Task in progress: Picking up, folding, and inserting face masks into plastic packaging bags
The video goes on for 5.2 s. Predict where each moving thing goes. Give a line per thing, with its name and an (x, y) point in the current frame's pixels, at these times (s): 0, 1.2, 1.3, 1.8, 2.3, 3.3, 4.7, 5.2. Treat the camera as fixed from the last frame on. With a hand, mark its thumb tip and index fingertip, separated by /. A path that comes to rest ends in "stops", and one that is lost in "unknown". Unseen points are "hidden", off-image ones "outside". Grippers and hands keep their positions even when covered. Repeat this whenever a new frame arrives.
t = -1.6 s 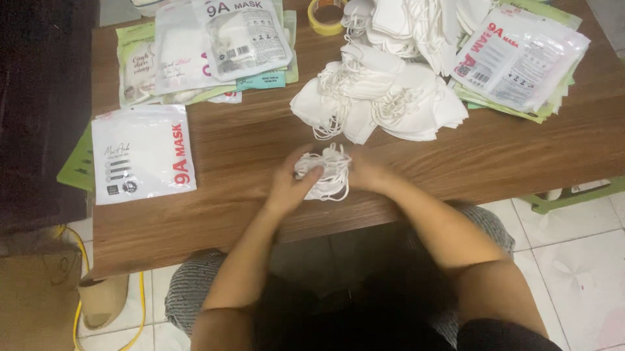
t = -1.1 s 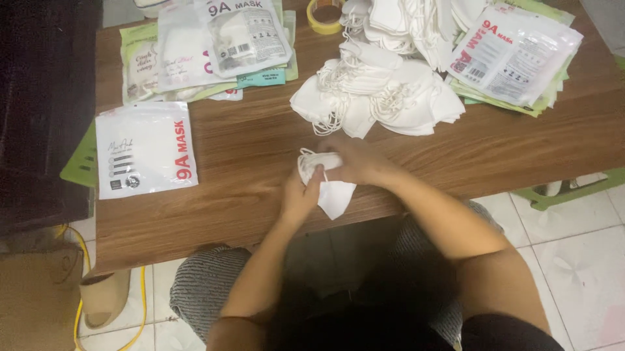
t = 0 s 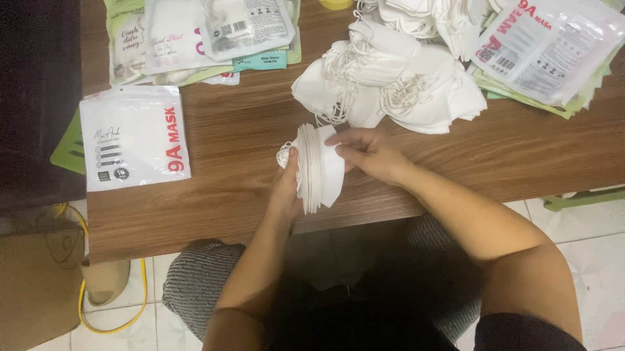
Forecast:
right hand: (336, 148)/(328, 140) (329, 162)/(326, 148) (328, 162)/(325, 149) (331, 158)/(328, 147) (335, 154)/(329, 145) (338, 149)/(332, 145) (331, 165)/(329, 146) (332, 164)/(329, 145)

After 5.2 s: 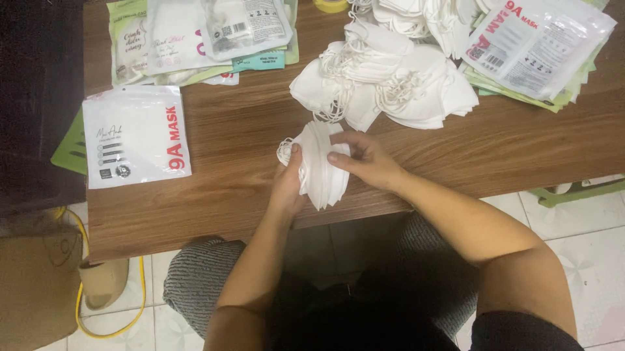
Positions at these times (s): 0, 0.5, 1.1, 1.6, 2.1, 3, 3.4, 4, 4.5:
right hand: (330, 159)/(328, 140) (332, 150)/(330, 134) (331, 158)/(326, 141) (333, 149)/(328, 122) (331, 154)/(326, 137) (330, 154)/(326, 136) (333, 150)/(328, 122) (329, 155)/(325, 138) (328, 159)/(326, 139)

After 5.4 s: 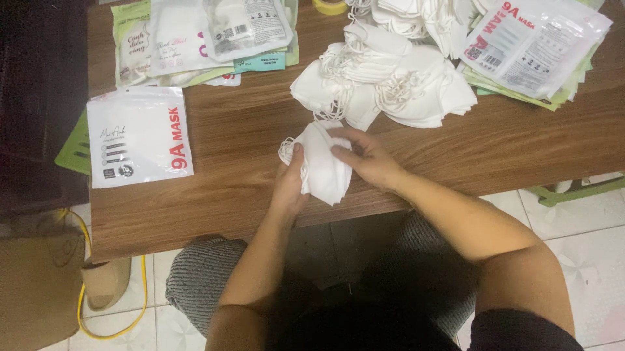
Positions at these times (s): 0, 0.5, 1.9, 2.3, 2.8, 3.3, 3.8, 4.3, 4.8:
stack of white folded masks: (320, 163) (320, 163) (325, 154) (322, 154) (329, 159) (233, 121) (224, 119) (222, 121) (216, 121)
white 9A MASK plastic bag: (534, 43) (534, 43) (534, 43) (534, 43) (534, 43) (534, 43) (532, 36) (532, 38) (531, 31)
left hand: (299, 139)/(315, 139) (306, 142)/(308, 144) (324, 166)/(310, 144) (317, 166)/(308, 145) (324, 162)/(320, 148) (248, 134)/(249, 128) (245, 133)/(246, 125) (244, 132)/(245, 125) (240, 133)/(239, 126)
right hand: (334, 150)/(329, 133) (331, 153)/(331, 118) (330, 155)/(330, 129) (332, 160)/(330, 134) (336, 160)/(335, 140) (448, 65)/(458, 49) (538, 84)/(582, 79) (532, 84)/(570, 77) (555, 60)/(579, 40)

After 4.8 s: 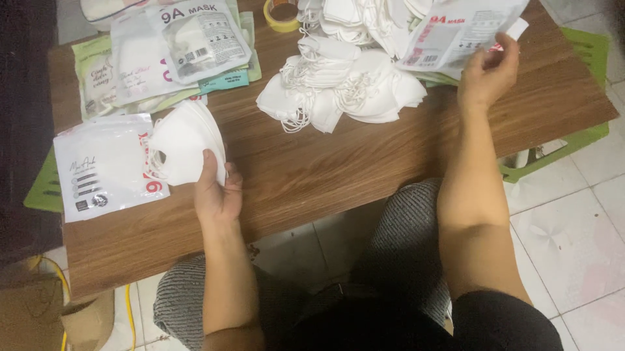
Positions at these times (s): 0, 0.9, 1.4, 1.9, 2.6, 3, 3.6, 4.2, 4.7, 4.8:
stack of white folded masks: (186, 143) (88, 180) (101, 169) (284, 147) (336, 172) (333, 173) (332, 174) (303, 171) (296, 167) (295, 168)
white 9A MASK plastic bag: (459, 31) (221, 178) (231, 163) (231, 163) (256, 156) (164, 104) (244, 153) (243, 154) (250, 160) (250, 161)
left hand: (212, 152)/(211, 146) (127, 175)/(129, 182) (150, 163)/(143, 168) (299, 172)/(286, 165) (226, 169)/(214, 167) (172, 176)/(172, 169) (280, 171)/(280, 169) (281, 168)/(273, 166) (278, 163)/(274, 168) (264, 162)/(267, 163)
right hand: (483, 54)/(498, 35) (234, 201)/(220, 199) (276, 113)/(271, 98) (287, 159)/(281, 137) (327, 168)/(329, 156) (325, 166)/(328, 157) (327, 168)/(327, 157) (307, 165)/(310, 142) (294, 163)/(296, 142) (292, 161)/(289, 139)

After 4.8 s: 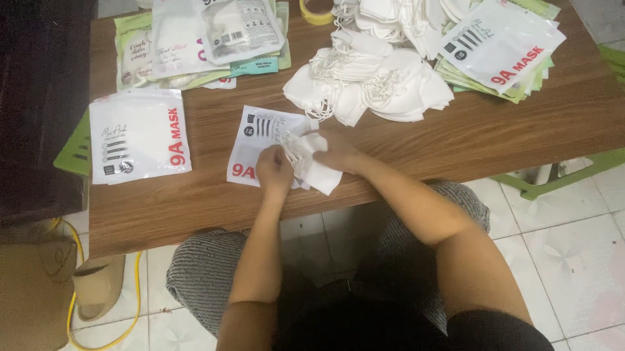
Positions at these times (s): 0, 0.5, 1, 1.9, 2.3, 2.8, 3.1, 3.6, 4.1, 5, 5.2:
stack of white folded masks: (311, 161) (314, 160) (310, 145) hidden hidden hidden hidden hidden hidden hidden hidden
white 9A MASK plastic bag: (270, 148) (277, 145) (295, 139) (317, 162) (285, 135) (268, 130) (257, 132) (188, 137) (93, 113) (155, 133) (155, 133)
left hand: (282, 151)/(285, 153) (294, 156)/(293, 144) (320, 160)/(322, 148) (294, 153)/(283, 146) (277, 144)/(263, 140) (262, 138)/(250, 136) (250, 144)/(245, 143) (237, 152)/(222, 144) (183, 181)/(173, 173) (229, 170)/(223, 164) (260, 158)/(254, 148)
right hand: (310, 154)/(308, 132) (308, 145)/(315, 133) (307, 141)/(309, 128) (329, 106)/(330, 104) (334, 103)/(337, 103) (308, 151)/(307, 146) (307, 150)/(309, 139) (259, 154)/(258, 142) (153, 118)/(161, 112) (351, 95)/(349, 79) (361, 86)/(363, 53)

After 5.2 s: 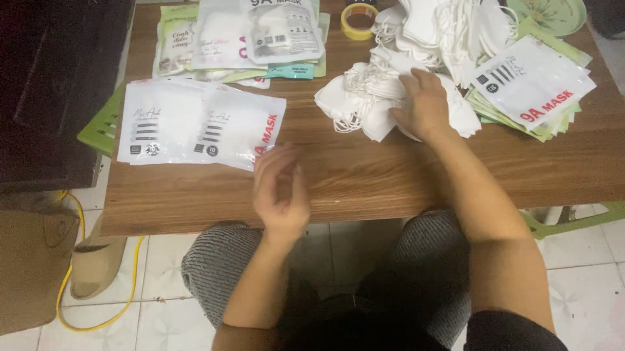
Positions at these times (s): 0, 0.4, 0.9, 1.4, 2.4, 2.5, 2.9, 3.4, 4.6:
white 9A MASK plastic bag: (240, 127) (251, 126) (268, 128) (259, 119) stops
bunch of white masks with ear loops: (395, 68) (399, 66) (406, 51) (392, 111) (379, 144) (379, 145) (381, 144) (391, 137) (391, 137)
single white folded mask: hidden hidden hidden hidden hidden hidden hidden (349, 170) (327, 156)
left hand: (300, 164)/(297, 154) (257, 134)/(231, 114) (299, 152)/(267, 123) (285, 140)/(267, 114) (322, 148)/(320, 141) (325, 151)/(322, 141) (325, 152)/(321, 144) (331, 151)/(336, 148) (313, 142)/(317, 142)
right hand: (394, 109)/(402, 78) (390, 103)/(401, 60) (412, 72)/(416, 53) (402, 166)/(404, 131) (377, 145)/(382, 125) (376, 145)/(383, 125) (379, 146)/(379, 125) (345, 158)/(345, 150) (378, 145)/(379, 127)

